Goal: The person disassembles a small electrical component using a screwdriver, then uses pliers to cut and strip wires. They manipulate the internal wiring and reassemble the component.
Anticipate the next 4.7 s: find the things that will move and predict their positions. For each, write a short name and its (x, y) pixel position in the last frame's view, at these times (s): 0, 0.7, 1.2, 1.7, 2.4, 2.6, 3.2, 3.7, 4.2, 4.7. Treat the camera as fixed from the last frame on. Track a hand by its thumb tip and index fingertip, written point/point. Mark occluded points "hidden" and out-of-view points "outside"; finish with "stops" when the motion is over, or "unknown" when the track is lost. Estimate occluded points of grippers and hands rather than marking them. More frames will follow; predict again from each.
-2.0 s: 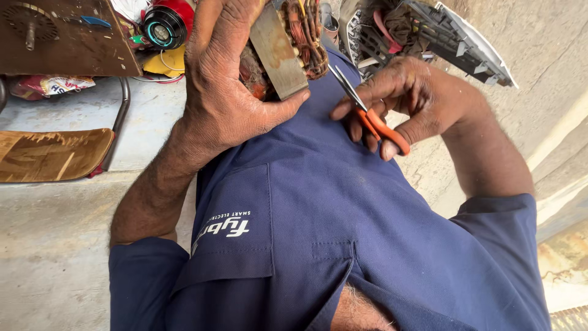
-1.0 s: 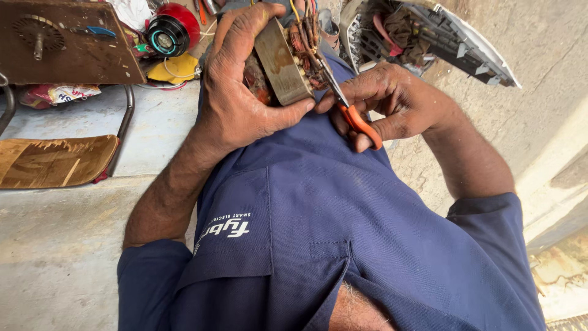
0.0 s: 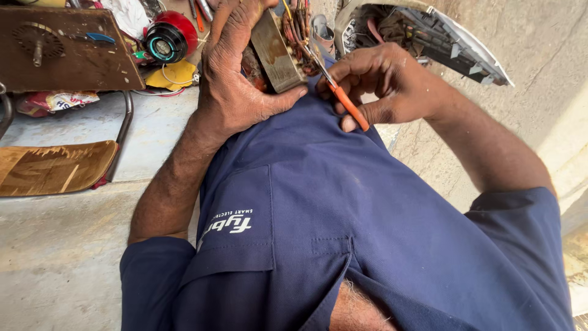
motor stator with copper windings: (277, 51) (275, 45) (275, 46) (277, 38) (275, 40) (280, 48) (299, 73) (290, 89) stops
orange-handled scissors: (337, 90) (333, 81) (339, 85) (336, 75) (325, 73) (327, 78) (320, 31) (294, 50) (292, 52) (286, 55)
left hand: (301, 87)/outside (299, 81)/outside (304, 86)/(258, 1) (304, 77)/(267, 2) (297, 69)/(259, 3) (298, 81)/(266, 10) (307, 119)/(273, 36) (255, 93)/(269, 75) (281, 113)/(276, 97) (284, 119)/(283, 103)
right hand: (349, 126)/(326, 88) (349, 114)/(318, 83) (352, 117)/(326, 89) (349, 107)/(323, 76) (333, 106)/(312, 74) (343, 108)/(324, 78) (320, 50)/(295, 24) (283, 66)/(269, 48) (277, 64)/(270, 56) (275, 71)/(263, 65)

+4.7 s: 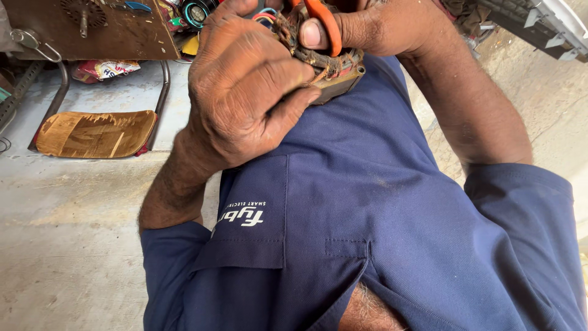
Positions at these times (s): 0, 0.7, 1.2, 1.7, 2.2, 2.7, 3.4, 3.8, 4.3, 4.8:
orange-handled scissors: (320, 15) (317, 21) (323, 22) (325, 22) (340, 18) (330, 20) (334, 22) (330, 24) (324, 28) (332, 25)
left hand: (310, 95)/(309, 77) (300, 102)/(306, 82) (291, 99)/(293, 68) (289, 90)/(303, 68) (293, 78)/(312, 59) (284, 50)/(306, 35) (307, 39)/(314, 24) (299, 62)/(313, 40) (293, 69)/(301, 55) (311, 91)/(302, 71)
right hand: (304, 35)/(292, 27) (297, 41)/(287, 36) (308, 38)/(296, 33) (307, 38)/(301, 37) (310, 27)/(299, 28) (308, 34)/(296, 31) (306, 33)/(296, 31) (309, 35)/(299, 34) (302, 38)/(292, 39) (306, 32)/(309, 41)

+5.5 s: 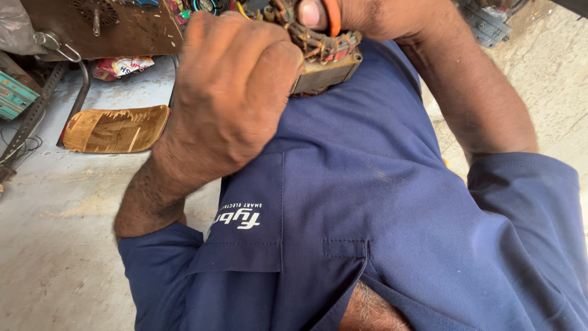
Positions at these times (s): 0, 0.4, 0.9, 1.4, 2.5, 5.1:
motor stator with copper windings: (320, 51) (317, 50) (315, 36) (324, 43) outside outside
orange-handled scissors: (333, 11) (332, 6) outside outside outside outside
left hand: (285, 69)/(285, 55) (269, 64)/(271, 52) (245, 16)/outside (276, 50)/(279, 42) outside outside
right hand: (307, 25)/(308, 26) (310, 28)/(305, 17) (318, 8)/outside (315, 7)/outside outside outside

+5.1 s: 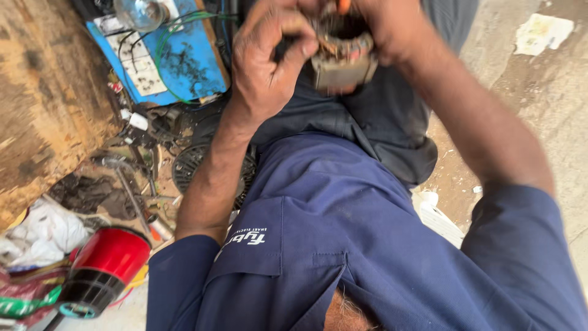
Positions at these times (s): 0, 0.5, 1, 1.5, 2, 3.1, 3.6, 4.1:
motor stator with copper windings: (342, 53) (329, 12) (324, 6) (328, 7) (327, 8) hidden (338, 3) outside
orange-handled scissors: (344, 6) (366, 14) (358, 10) (363, 9) (363, 8) (325, 112) (325, 51) (315, 51)
left hand: (316, 42)/(306, 36) (295, 15)/(289, 6) (304, 18)/(301, 13) (318, 7)/outside (315, 14)/outside unknown
right hand: (341, 3)/(339, 10) (383, 3)/(395, 7) (347, 17)/outside (361, 15)/outside (360, 10)/outside (328, 135)/(336, 131) (339, 79)/(328, 56) (333, 16)/(338, 2)

